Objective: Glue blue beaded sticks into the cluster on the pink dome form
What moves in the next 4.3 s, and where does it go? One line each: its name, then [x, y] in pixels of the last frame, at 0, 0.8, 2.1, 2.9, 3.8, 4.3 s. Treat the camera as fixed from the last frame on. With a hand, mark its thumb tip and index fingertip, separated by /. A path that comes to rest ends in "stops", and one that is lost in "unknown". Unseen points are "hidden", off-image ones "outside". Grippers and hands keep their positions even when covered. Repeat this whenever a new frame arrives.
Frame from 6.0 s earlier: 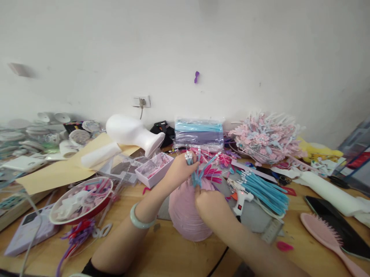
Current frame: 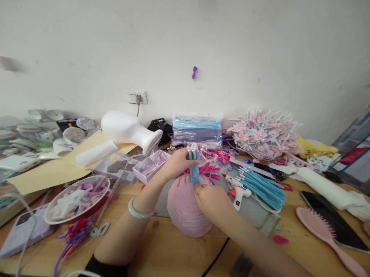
right hand: [199, 190]/[197, 186] [200, 169]/[200, 173] [201, 168]/[199, 174] [222, 184]/[224, 195] [194, 194]/[192, 187] [192, 193]/[194, 190]

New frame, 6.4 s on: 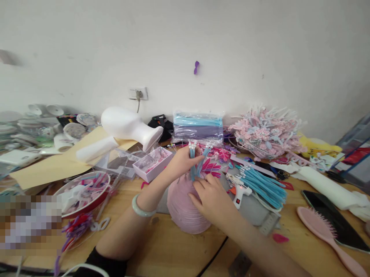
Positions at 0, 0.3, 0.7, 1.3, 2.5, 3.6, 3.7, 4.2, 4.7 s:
white hot glue gun: [239, 189] [239, 189] [239, 189] [236, 186] [235, 192] [219, 200] [219, 200] [226, 204] [224, 199]
left hand: [203, 157]/[200, 158] [202, 157]/[199, 160] [200, 157]/[198, 160] [198, 156]/[197, 159] [196, 151]/[195, 141] [193, 149]/[192, 142] stops
right hand: [192, 194]/[194, 191] [191, 195]/[193, 190] [196, 196]/[194, 187] [230, 190]/[239, 206] [227, 203]/[234, 219] [215, 208]/[217, 209] [216, 208]/[217, 209] [220, 213]/[220, 217] [218, 208]/[216, 206]

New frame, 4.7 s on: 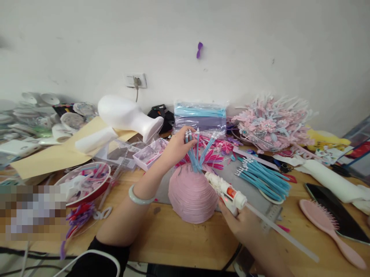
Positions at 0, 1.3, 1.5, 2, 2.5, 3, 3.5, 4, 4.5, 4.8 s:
white hot glue gun: [227, 192] [223, 192] [223, 192] [222, 192] [222, 193] [222, 194] [223, 196] [223, 195] [226, 196] [233, 185]
bunch of blue beaded sticks: [197, 157] [198, 157] [198, 157] [200, 159] [199, 170] [200, 142] [204, 146] [201, 168] [201, 163] [199, 162]
left hand: [195, 141]/[194, 134] [207, 149]/[204, 142] [206, 147]/[205, 143] [213, 153]/[210, 141] [228, 153]/[233, 156] [237, 176]/[234, 174] [226, 173]/[232, 177] [226, 160]/[228, 163] [214, 145]/[217, 143] [209, 144]/[215, 142]
right hand: [220, 201]/[218, 198] [218, 202]/[218, 201] [219, 201]/[219, 203] [219, 203]/[219, 205] [219, 204]/[220, 205] [219, 205]/[221, 210] [219, 205]/[221, 210] [219, 205]/[220, 208] [219, 206]/[219, 209] [222, 197]/[219, 194]

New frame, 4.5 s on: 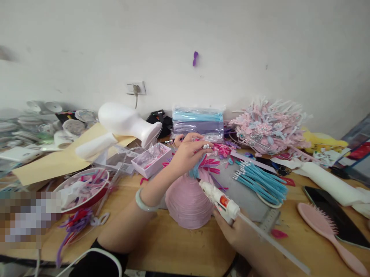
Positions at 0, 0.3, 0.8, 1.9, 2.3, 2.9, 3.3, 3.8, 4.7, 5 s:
white hot glue gun: [220, 200] [226, 188] [223, 179] [230, 179] [232, 186] [250, 193] [244, 194] stops
left hand: [208, 149]/[212, 147] [204, 149]/[210, 146] [201, 158]/[205, 159] [196, 150]/[203, 150] [197, 148]/[203, 147] [199, 148]/[203, 146] [200, 149]/[204, 147] [200, 150]/[204, 148] [194, 148]/[202, 141] [196, 148]/[202, 140]
right hand: [215, 210]/[215, 213] [217, 201]/[215, 198] [216, 190]/[224, 205] [225, 192]/[230, 206] [224, 198]/[231, 217] [244, 194]/[251, 208] [220, 191]/[218, 193] [200, 182]/[197, 182] stops

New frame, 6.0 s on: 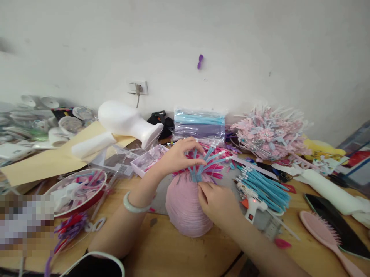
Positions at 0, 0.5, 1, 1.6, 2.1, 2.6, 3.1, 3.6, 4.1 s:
bunch of blue beaded sticks: [198, 168] [203, 169] [202, 175] [202, 173] [201, 168] [197, 170] [197, 170] [194, 165] [194, 162]
left hand: [207, 163]/[203, 156] [202, 155]/[213, 150] [208, 159]/[213, 160] [203, 155]/[208, 157] [197, 152]/[206, 151] [199, 154]/[203, 156] [196, 152]/[204, 147] [189, 185]/[192, 182] [196, 194]/[200, 187]
right hand: [202, 188]/[201, 193] [202, 188]/[201, 193] [206, 184]/[204, 188] [225, 186]/[222, 179] [227, 170]/[221, 168] [208, 153]/[209, 155] [205, 148]/[205, 149] [197, 151]/[202, 152] [195, 148]/[200, 147]

